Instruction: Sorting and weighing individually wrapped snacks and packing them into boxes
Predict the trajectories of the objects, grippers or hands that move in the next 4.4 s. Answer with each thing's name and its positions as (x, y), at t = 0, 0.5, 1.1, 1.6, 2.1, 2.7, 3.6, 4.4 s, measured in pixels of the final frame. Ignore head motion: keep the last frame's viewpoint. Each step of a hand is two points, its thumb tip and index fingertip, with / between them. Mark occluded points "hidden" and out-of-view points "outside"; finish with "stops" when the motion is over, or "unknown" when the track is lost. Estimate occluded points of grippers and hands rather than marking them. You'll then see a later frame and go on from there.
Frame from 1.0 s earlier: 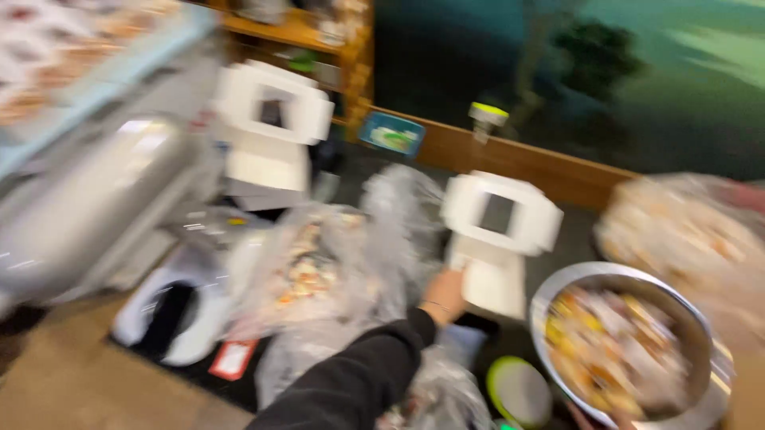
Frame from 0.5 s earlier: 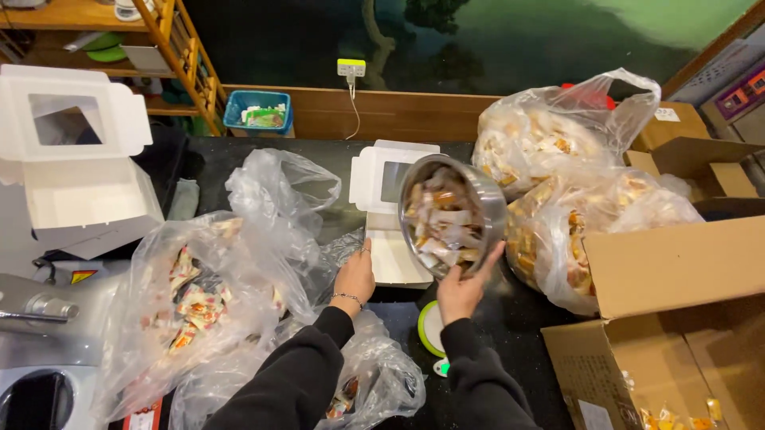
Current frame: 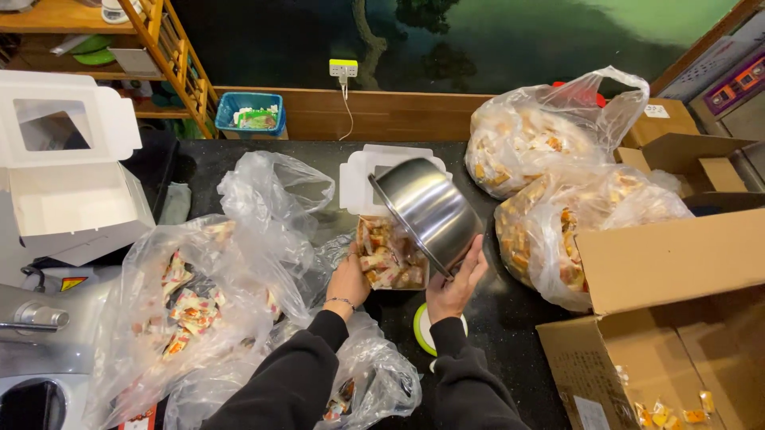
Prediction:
stainless steel bowl: (426, 215) (504, 273) (516, 327) (507, 320) (506, 320) (506, 316) (507, 315) (481, 245)
white box with window lid: (385, 222) (399, 214) stops
batch of wrapped snacks: (390, 254) (397, 245) (401, 244) (401, 251) (395, 244) stops
left hand: (361, 278)/(352, 247) (411, 281)/(394, 242) (414, 249)/(410, 230) (388, 235)/(387, 214) (413, 268)/(423, 252) (423, 255)/(425, 225) (432, 258)/(432, 222) (429, 247)/(397, 217)
right hand: (449, 268)/(481, 238) (514, 329)/(563, 309) (534, 389)/(581, 367) (527, 382)/(573, 357) (525, 379)/(572, 358) (531, 373)/(572, 350) (531, 375)/(575, 347) (493, 294)/(533, 269)

